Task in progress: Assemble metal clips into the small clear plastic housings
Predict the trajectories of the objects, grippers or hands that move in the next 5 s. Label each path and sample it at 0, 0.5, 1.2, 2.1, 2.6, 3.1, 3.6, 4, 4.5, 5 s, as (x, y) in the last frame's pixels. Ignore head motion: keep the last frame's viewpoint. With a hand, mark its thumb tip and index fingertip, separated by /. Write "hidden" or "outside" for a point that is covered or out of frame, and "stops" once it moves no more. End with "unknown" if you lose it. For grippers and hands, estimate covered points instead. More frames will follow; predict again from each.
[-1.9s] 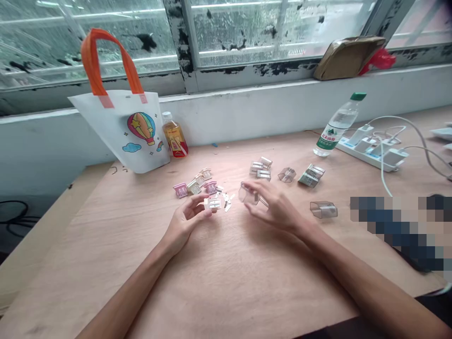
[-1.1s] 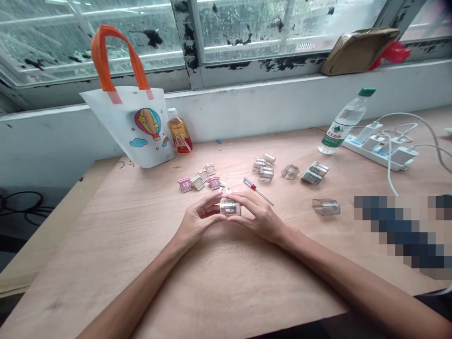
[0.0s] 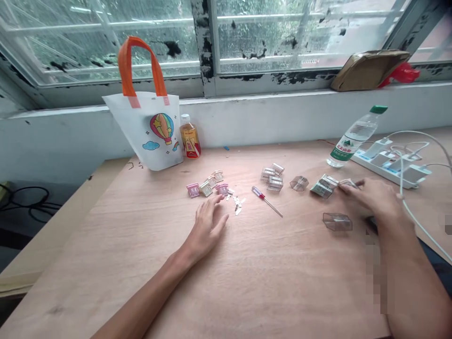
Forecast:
white sharpener insert: (345, 183) (349, 192) stops
pink plastic sharpener cap: (222, 189) (222, 189) (226, 188) (235, 204) (236, 211) (238, 213) (236, 209) (239, 210) (232, 200) (217, 201)
small clear sharpener body: hidden hidden hidden hidden (241, 206) (239, 206) (239, 203) (239, 202) (241, 199) (232, 225)
left hand: (227, 215)/(225, 196) (225, 215)/(230, 202) (225, 192)/(228, 188) (233, 202)/(240, 194) (232, 203)/(239, 198) (232, 202)/(237, 201) (234, 200)/(232, 207) (234, 200)/(238, 200) (224, 195)/(228, 199) (214, 198)/(213, 199)
right hand: (340, 185)/(351, 189) (300, 177)/(302, 167) (240, 199)/(235, 195) (236, 207)/(232, 201) (234, 208)/(230, 200) (234, 205)/(238, 217) (236, 203)/(230, 205) (236, 202)/(240, 214) (246, 189)/(234, 207) (226, 238)/(224, 216)

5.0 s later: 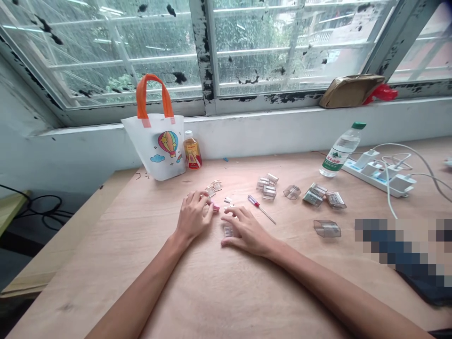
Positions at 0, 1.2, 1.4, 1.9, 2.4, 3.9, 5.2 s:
small clear sharpener body: (228, 230) (229, 229) (230, 232) (229, 233) (228, 229) (225, 218) (225, 221)
small metal blade: hidden hidden (238, 210) (244, 207) (241, 205) (234, 214) (229, 220)
left hand: (212, 205)/(212, 206) (234, 234)/(233, 224) (232, 229)/(232, 224) (232, 231)/(229, 221) (238, 242)/(233, 219) (234, 224)/(226, 214) (240, 229)/(231, 219)
right hand: (222, 242)/(220, 222) (239, 210)/(235, 209) (239, 211)/(237, 209) (244, 206)/(248, 209) (243, 207)/(243, 204) (236, 216)/(236, 217) (232, 220)/(234, 219)

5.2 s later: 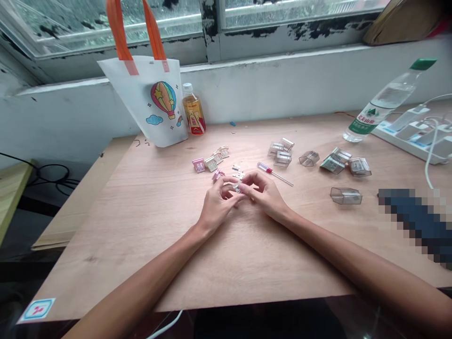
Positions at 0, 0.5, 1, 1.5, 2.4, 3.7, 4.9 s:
small clear sharpener body: (232, 187) (233, 182) (230, 179) (231, 179) (230, 182) (231, 181) (234, 180)
small screwdriver with red and purple handle: (272, 172) (272, 172) (272, 172) (272, 172) (272, 172) (272, 172) (265, 165)
small metal blade: (237, 186) (233, 181) (230, 178) (231, 178) (230, 182) (231, 182) (234, 180)
left hand: (249, 194)/(238, 185) (243, 189)/(235, 179) (239, 183)/(230, 174) (239, 183)/(233, 176) (241, 188)/(233, 184) (239, 189)/(234, 186) (240, 185)/(236, 198)
right hand: (240, 186)/(242, 185) (257, 169)/(254, 164) (246, 179)/(241, 178) (243, 172)/(239, 174) (236, 181)/(237, 184) (235, 183)/(237, 184) (259, 170)/(258, 160)

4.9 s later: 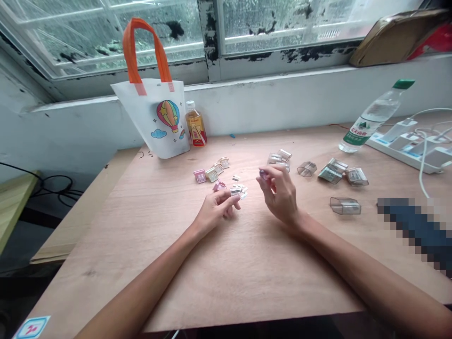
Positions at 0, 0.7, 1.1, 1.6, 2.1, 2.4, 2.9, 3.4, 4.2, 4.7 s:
small screwdriver with red and purple handle: (265, 176) (260, 197) (260, 196) (258, 195) (256, 196) (252, 196) (251, 195) (250, 192) (248, 195) (245, 192)
left hand: (241, 196)/(238, 208) (241, 196)/(238, 207) (240, 196)/(238, 208) (240, 196)/(237, 207) (240, 196)/(237, 206) (239, 195)/(236, 207) (240, 196)/(236, 205) (241, 196)/(236, 205) (238, 194)/(233, 202) (237, 193)/(231, 200)
right hand: (259, 181)/(258, 172) (259, 204)/(267, 197) (258, 204)/(265, 197) (256, 204)/(263, 196) (254, 206)/(262, 196) (253, 205)/(255, 193) (252, 203)/(257, 186) (257, 199)/(255, 187) (249, 200)/(252, 195) (250, 201)/(246, 188)

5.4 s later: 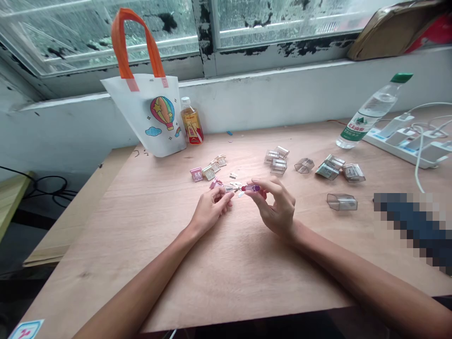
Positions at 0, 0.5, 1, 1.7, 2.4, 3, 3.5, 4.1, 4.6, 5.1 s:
small screwdriver with red and purple handle: (244, 188) (247, 183) (257, 182) (271, 180) stops
left hand: (236, 192)/(230, 200) (234, 190)/(230, 201) (231, 187)/(228, 198) (231, 188)/(228, 198) (235, 193)/(234, 200) (235, 193)/(233, 201) (235, 194)/(236, 195) (237, 195)/(239, 193) stops
right hand: (250, 193)/(251, 181) (255, 187)/(251, 181) (261, 169)/(258, 163) (245, 188)/(241, 190) (242, 186)/(239, 187) (241, 185)/(234, 183) (242, 185)/(243, 186) (236, 194)/(235, 195) (237, 195)/(235, 195) (236, 195)/(240, 197)

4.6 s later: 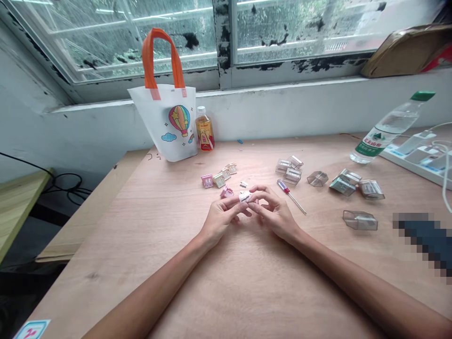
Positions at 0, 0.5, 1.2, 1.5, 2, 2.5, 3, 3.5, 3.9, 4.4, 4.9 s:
small clear sharpener body: (244, 196) (245, 197) (245, 197) (245, 198) (240, 197) (236, 189) (244, 199) stops
small screwdriver with red and purple handle: (289, 194) (289, 194) (289, 194) (289, 194) (289, 194) (286, 189) (278, 198) (280, 198) (275, 200) (275, 204) (273, 204)
small metal blade: (246, 199) (246, 199) (245, 199) (245, 200) (240, 196) (236, 189) (244, 200) stops
left hand: (250, 204)/(252, 202) (252, 203)/(254, 203) (250, 203)/(253, 201) (251, 205)/(253, 203) (244, 199)/(248, 208) (236, 191)/(243, 196) (248, 202)/(249, 203) (247, 202)/(247, 203) (248, 201)/(246, 204) (248, 200)/(242, 207) (250, 203)/(244, 208)
right hand: (250, 205)/(248, 205) (249, 205)/(253, 207) (251, 204)/(249, 205) (250, 206)/(252, 206) (268, 184)/(272, 176) (279, 188)/(281, 183) (278, 198)/(286, 187) (280, 199)/(291, 190) (275, 203)/(282, 193) stops

